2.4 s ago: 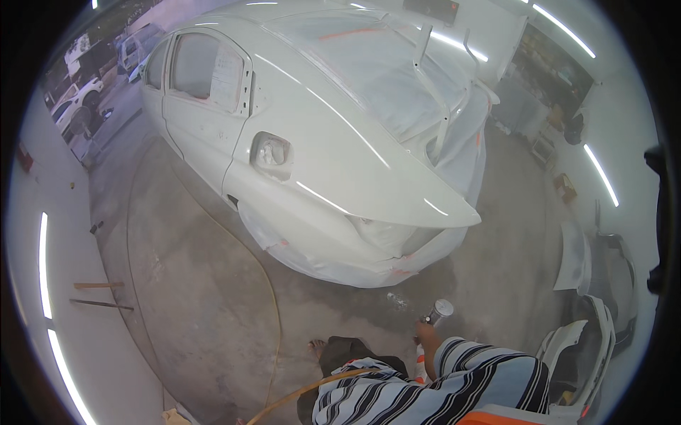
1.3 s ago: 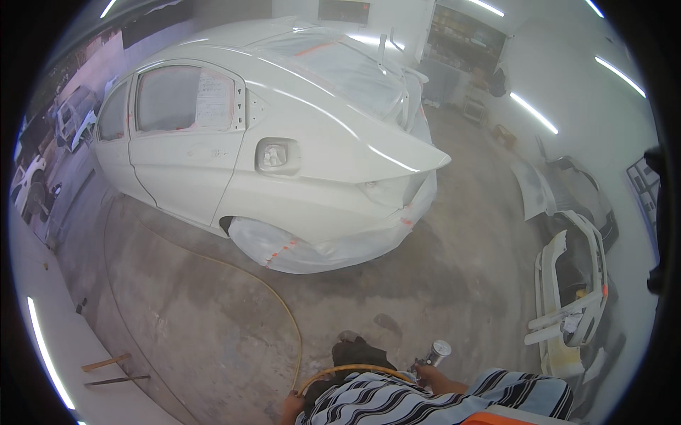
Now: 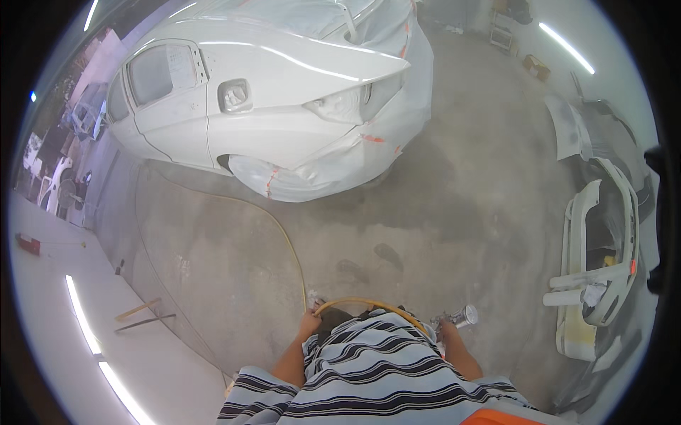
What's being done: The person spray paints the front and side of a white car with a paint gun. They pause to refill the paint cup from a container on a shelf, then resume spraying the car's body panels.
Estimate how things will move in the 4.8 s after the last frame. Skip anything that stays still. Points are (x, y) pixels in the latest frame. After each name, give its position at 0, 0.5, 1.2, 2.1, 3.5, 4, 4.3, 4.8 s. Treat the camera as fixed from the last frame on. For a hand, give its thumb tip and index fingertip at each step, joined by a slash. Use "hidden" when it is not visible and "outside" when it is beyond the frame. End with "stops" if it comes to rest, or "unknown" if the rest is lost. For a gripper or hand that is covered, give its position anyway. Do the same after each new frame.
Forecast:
silver paint spray gun: (458, 320) (450, 295) (442, 292) (416, 184) (342, 151) (248, 145) (218, 141) (271, 136)
yellow air hose: (356, 301) (349, 307) (333, 307) (250, 321) (242, 289) (219, 291) (213, 293) (222, 283)
left hand: (319, 311)/(314, 309) (316, 324)/(311, 321) (305, 330)/(303, 328) (191, 327)/(189, 323) (186, 296)/(186, 286) (178, 314)/(178, 310) (173, 310)/(175, 307) (178, 287)/(179, 282)
right hand: (441, 317)/(437, 323) (433, 301)/(434, 309) (421, 308)/(427, 307) (395, 179)/(397, 186) (330, 144)/(327, 154) (236, 143)/(242, 144) (205, 144)/(210, 147) (257, 137)/(260, 149)

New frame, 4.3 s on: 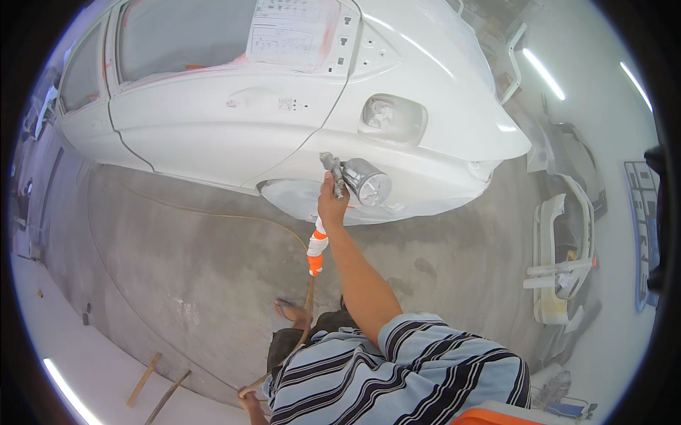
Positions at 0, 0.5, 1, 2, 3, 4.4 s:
silver paint spray gun: (351, 176) (448, 193) (514, 202) (392, 186) (491, 211) (314, 189)
yellow air hose: (293, 353) (305, 340) (358, 318) (269, 345) (324, 322) (273, 364)
left hand: (248, 392)/(245, 387) (249, 364)/(244, 356) (281, 339)/(282, 331) (233, 368)/(229, 361) (267, 337)/(268, 328) (230, 386)/(227, 379)
right hand: (327, 176)/(324, 179) (429, 189)/(424, 201) (502, 196)/(495, 209) (372, 181)/(367, 187) (479, 205)/(473, 212) (296, 193)/(295, 203)

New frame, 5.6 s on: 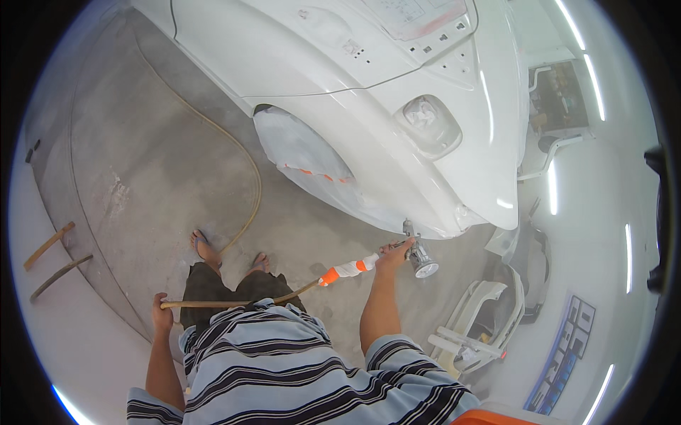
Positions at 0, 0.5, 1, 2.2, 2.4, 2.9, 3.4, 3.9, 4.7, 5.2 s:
silver paint spray gun: (417, 252) (333, 146) (368, 207) (356, 213) (323, 181) (320, 154) (391, 250) (374, 227) (241, 130) (217, 168)
yellow air hose: (229, 304) (201, 308) (211, 314) (189, 340) (184, 334) (199, 303) (236, 240) (234, 220) (198, 243) (237, 260)
left hand: (164, 303)/(164, 296) (141, 315)/(140, 307) (151, 319)/(152, 310) (133, 307)/(137, 308) (128, 310)/(133, 311) (139, 269)/(134, 269) (199, 167)/(195, 162) (199, 156)/(198, 153) (173, 182)/(168, 165) (223, 160)/(223, 140)
right hand: (414, 239)/(402, 240) (315, 133)/(308, 144) (355, 193)/(343, 204) (346, 194)/(331, 206) (312, 160)/(300, 172) (306, 144)/(302, 157) (385, 240)/(377, 245) (367, 216)/(368, 219) (223, 147)/(236, 150) (211, 183)/(214, 172)

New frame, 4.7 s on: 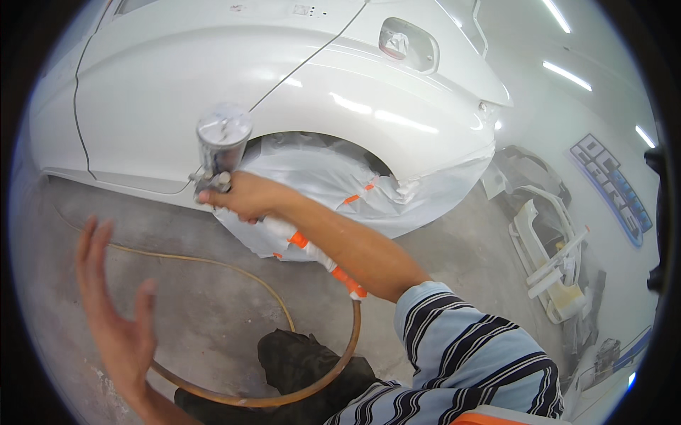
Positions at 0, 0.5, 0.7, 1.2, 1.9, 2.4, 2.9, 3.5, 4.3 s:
silver paint spray gun: (219, 157) (209, 232) (289, 184) (504, 188) (479, 195) (410, 155) (273, 141) (473, 222) (319, 156)
yellow air hose: (261, 403) (346, 380) (350, 375) (382, 371) (303, 340) (265, 386) (264, 393) (294, 394) (252, 379)
left hand: (137, 298)/(111, 253) (213, 193)/(199, 159) (252, 336)/(213, 292) (222, 404)/(214, 390) (187, 312)/(190, 300) (157, 325)/(153, 307) (166, 364)/(159, 344) (181, 367)/(178, 347) (166, 366)/(158, 344)
right hand: (202, 196)/(224, 206) (212, 273)/(207, 258) (292, 214)/(281, 228) (502, 190)/(490, 197) (466, 196)/(461, 207) (403, 161)/(395, 175) (271, 160)/(274, 174) (458, 226)/(447, 235) (293, 188)/(298, 185)

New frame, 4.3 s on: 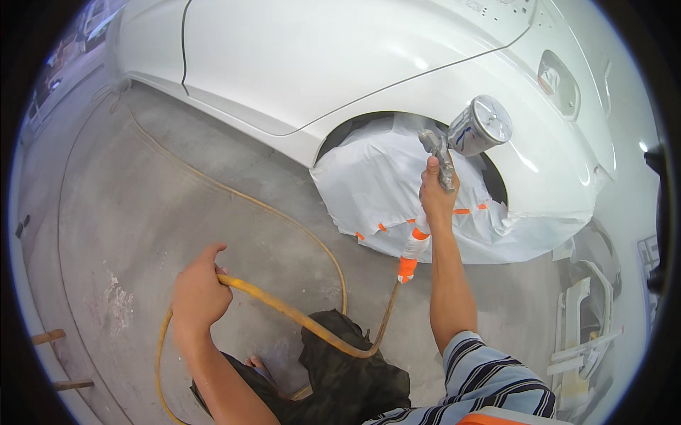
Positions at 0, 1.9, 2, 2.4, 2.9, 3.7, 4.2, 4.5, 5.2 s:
silver paint spray gun: (460, 137) (489, 320) (489, 320) (513, 292) (393, 148) (319, 246) (332, 291) (334, 285) (346, 285)
yellow air hose: (309, 324) (285, 314) (288, 314) (331, 324) (324, 272) (296, 359) (302, 391) (304, 396) (318, 398)
left hand: (219, 276)/(221, 250) (208, 256)/(214, 232) (216, 258)/(221, 235) (250, 276)/(257, 254) (302, 285)/(304, 270) (320, 276)/(303, 208) (356, 289)/(350, 249) (358, 272)/(332, 243) (382, 280)/(354, 238)
right hand: (430, 155)/(428, 156) (472, 308)/(481, 312) (471, 308)/(480, 312) (494, 284)/(508, 283) (394, 176)/(395, 159) (316, 282)/(312, 260) (327, 323)/(325, 303) (325, 319)/(330, 300) (339, 319)/(343, 300)

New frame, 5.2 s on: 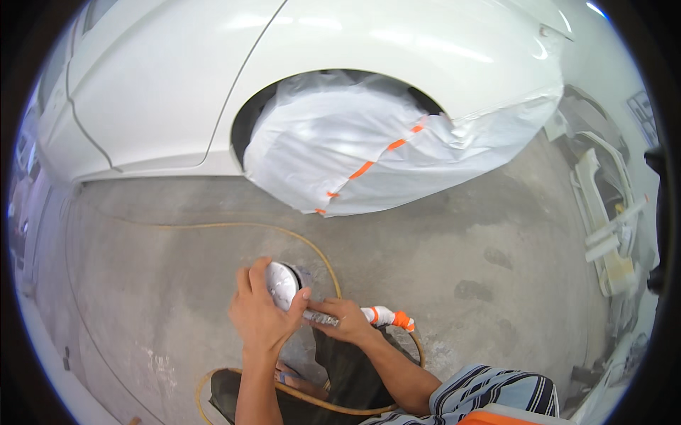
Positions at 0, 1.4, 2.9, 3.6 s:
yellow air hose: (319, 404) (590, 385) hidden hidden

